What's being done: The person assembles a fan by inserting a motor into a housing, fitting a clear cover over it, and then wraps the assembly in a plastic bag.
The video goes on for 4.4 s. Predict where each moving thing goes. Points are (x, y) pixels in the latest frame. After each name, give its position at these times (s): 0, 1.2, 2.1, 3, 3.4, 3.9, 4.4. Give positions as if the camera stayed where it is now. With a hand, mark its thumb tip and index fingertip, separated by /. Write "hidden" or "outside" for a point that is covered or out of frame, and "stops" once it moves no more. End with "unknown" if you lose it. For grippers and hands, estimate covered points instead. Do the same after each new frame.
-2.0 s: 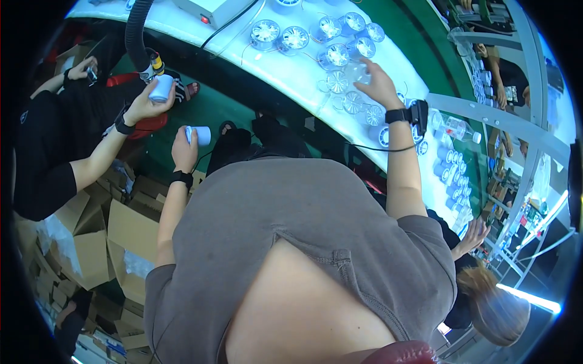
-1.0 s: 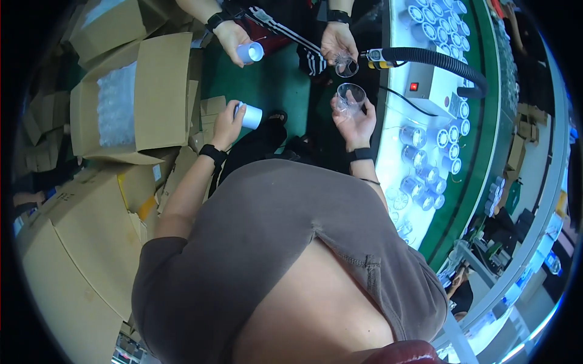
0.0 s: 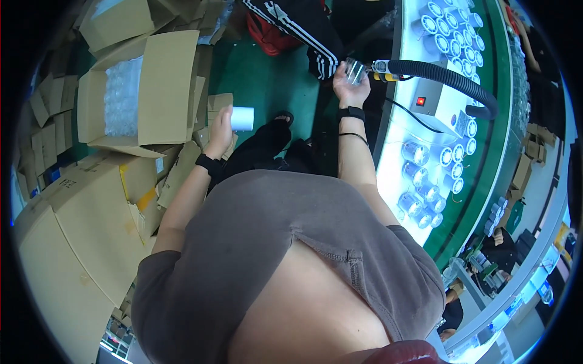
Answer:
white fan motor housing: (240, 119) (356, 116) (380, 143) (371, 125) (371, 140) (378, 154) (382, 156)
clear plastic fan cover: (353, 72) (396, 148) (398, 165) (397, 174) (404, 181) (400, 181) (397, 179)
left hand: (231, 107)/(235, 112) (356, 91)/(364, 119) (385, 143)/(385, 126) (375, 145)/(372, 104) (369, 161)/(377, 120) (373, 174)/(386, 133) (382, 143)/(386, 136)
right hand: (367, 72)/(356, 62) (390, 153)/(409, 130) (412, 165)/(408, 143) (385, 179)/(414, 156) (404, 191)/(416, 156) (390, 200)/(410, 157) (387, 201)/(415, 158)

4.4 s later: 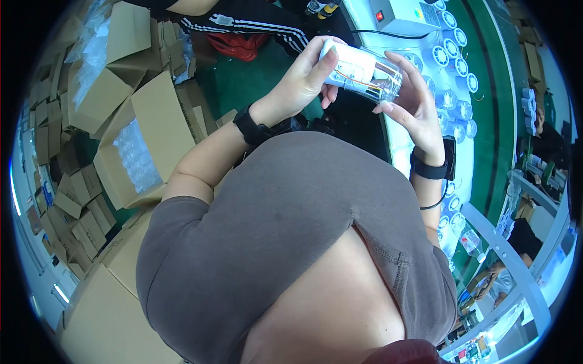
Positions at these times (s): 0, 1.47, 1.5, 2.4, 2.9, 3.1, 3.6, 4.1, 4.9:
white fan motor housing: (347, 66) (365, 76) (367, 77) (465, 153) (463, 148) stops
clear plastic fan cover: (375, 78) (370, 78) (371, 78) (467, 154) (465, 148) stops
clear plastic fan cover: hidden hidden hidden hidden (466, 183) (477, 222) (449, 248) (469, 215) (449, 148)
white fan motor housing: hidden hidden hidden (456, 185) (456, 185) (456, 185) (445, 183) (442, 119) (305, 35)
left hand: (330, 51)/(345, 51) (344, 49)/(368, 50) (344, 49)/(369, 50) (406, 67)/(404, 75) (434, 107)/(431, 112) (458, 175)/(454, 166) (438, 188)/(448, 185) (445, 98)/(450, 128) (291, 33)/(302, 38)
right hand: (381, 107)/(387, 55) (372, 99)/(377, 60) (372, 100)/(378, 60) (459, 153)/(472, 156) (465, 179)/(469, 180) (481, 234)/(480, 218) (449, 265)/(452, 244) (473, 235)/(475, 207) (466, 164)/(448, 129)

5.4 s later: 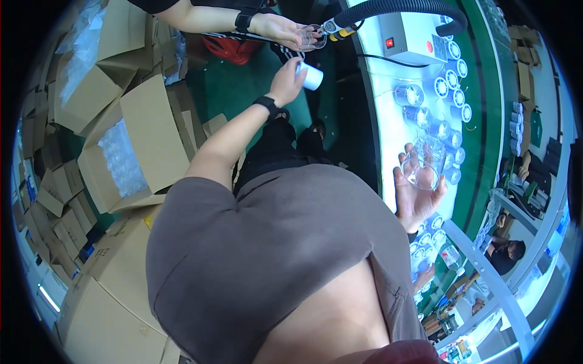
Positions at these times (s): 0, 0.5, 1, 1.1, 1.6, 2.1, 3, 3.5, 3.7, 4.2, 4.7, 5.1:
clear plastic fan cover: (424, 164) (365, 140) (361, 156) (358, 156) (331, 139) (333, 72) (308, 59) (330, 89) (337, 96) (337, 109) (324, 115) (324, 123)
white fan motor housing: (309, 76) (324, 99) (337, 130) (333, 128) (300, 111) (241, 104) (224, 103) (283, 91) (299, 98) (304, 109) (312, 114) (321, 122)
left hand: (306, 70)/(302, 61) (308, 100)/(311, 58) (316, 145)/(343, 104) (317, 144)/(344, 108) (293, 97)/(306, 79) (220, 90)/(241, 86) (204, 96)/(217, 90) (297, 103)/(280, 72) (308, 112)/(299, 78) (308, 114)/(305, 79) (294, 100)/(314, 81) (291, 106)/(319, 87)
right hand: (445, 182)/(425, 146) (397, 136)/(359, 112) (384, 123)/(330, 125) (371, 117)/(320, 122) (329, 103)/(300, 97) (338, 54)/(315, 61) (321, 49)/(307, 51) (338, 80)/(336, 61) (349, 86)/(342, 66) (349, 117)/(354, 77) (336, 137)/(345, 87) (335, 140)/(345, 92)

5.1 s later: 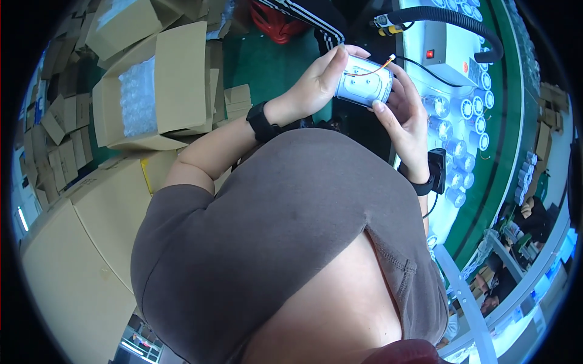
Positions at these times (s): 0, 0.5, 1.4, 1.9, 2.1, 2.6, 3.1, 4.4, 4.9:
clear plastic fan cover: (366, 83) (366, 82) (407, 113) (443, 190) stops
white fan motor housing: (363, 82) (362, 81) (403, 110) (441, 188) stops
white fan motor housing: hidden hidden hidden hidden (436, 215) (445, 214) (403, 134) (355, 43) (348, 46)
clear plastic fan cover: hidden hidden hidden (428, 168) (428, 168) (427, 166) (427, 163) (432, 167) (419, 154)
left hand: (344, 53)/(367, 56) (336, 54)/(366, 49) (399, 66)/(408, 82) (427, 118)/(422, 124) (434, 128)/(429, 133) (448, 178)/(436, 188) (415, 108)/(417, 136) (344, 29)/(350, 35) (354, 49)/(351, 35)
right hand: (372, 102)/(389, 66) (370, 106)/(388, 65) (403, 132)/(419, 111) (435, 192)/(448, 193) (437, 209)/(452, 210) (453, 221)/(451, 205) (438, 168)/(440, 158) (456, 175)/(432, 152) (444, 158)/(421, 139)

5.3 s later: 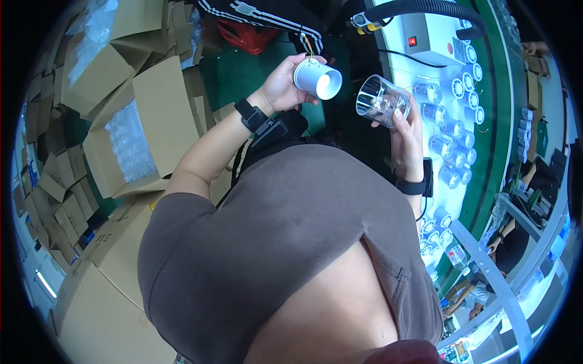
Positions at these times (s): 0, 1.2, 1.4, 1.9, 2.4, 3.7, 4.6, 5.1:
white fan motor housing: (318, 79) (241, 97) (241, 96) (238, 92) (292, 76) (336, 119) (386, 130) (452, 192)
clear plastic fan cover: (383, 101) (348, 53) (337, 43) (333, 52) (329, 85) (342, 116) (385, 130) (453, 192)
left hand: (301, 50)/(325, 65) (231, 88)/(235, 83) (231, 86)/(234, 82) (233, 84)/(232, 78) (293, 62)/(290, 58) (303, 97)/(336, 76) (371, 89)/(390, 101) (413, 107)/(411, 115)
right hand: (395, 110)/(392, 89) (359, 52)/(340, 49) (348, 44)/(331, 41) (345, 47)/(329, 45) (322, 99)/(333, 69) (337, 139)/(355, 91) (384, 148)/(406, 123) (448, 193)/(462, 192)

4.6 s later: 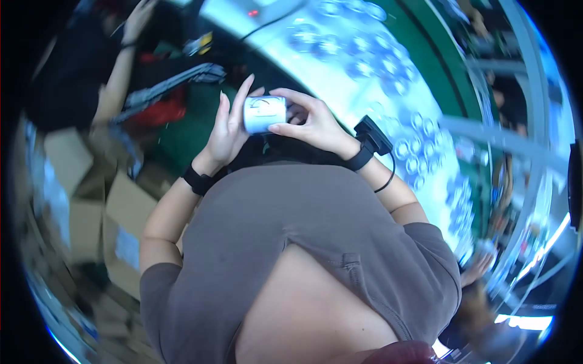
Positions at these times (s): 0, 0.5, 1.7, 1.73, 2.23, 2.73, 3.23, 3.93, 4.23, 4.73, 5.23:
white fan motor housing: (264, 114) (416, 101) hidden hidden (414, 100) stops
clear plastic fan cover: (267, 114) (418, 100) hidden hidden (417, 99) stops
white fan motor housing: hidden (411, 126) (287, 100) (275, 97) (212, 68) (215, 77) (220, 118) (196, 141) (191, 148) (181, 169) (175, 168)
clear plastic fan cover: hidden (365, 118) hidden hidden hidden hidden (386, 115) (281, 78) (246, 61) (226, 53) (222, 62)
left hand: (226, 94)/(260, 83) (294, 65)/(305, 71) (285, 75)/(307, 83) (266, 77)/(289, 83) (196, 70)/(210, 64) (206, 67)/(203, 70) (221, 103)/(215, 101) (168, 143)/(182, 132) (160, 152)/(174, 138) (151, 173)/(161, 160) (147, 172)/(153, 161)
right hand: (283, 127)/(288, 88) (414, 105)/(427, 94) (339, 76)/(328, 75) (338, 74)/(327, 75) (341, 85)/(331, 87) (366, 96)/(359, 96) (375, 110)/(395, 98) (272, 63)/(247, 73) (242, 57)/(226, 67) (222, 51)/(206, 58) (222, 52)/(212, 63)

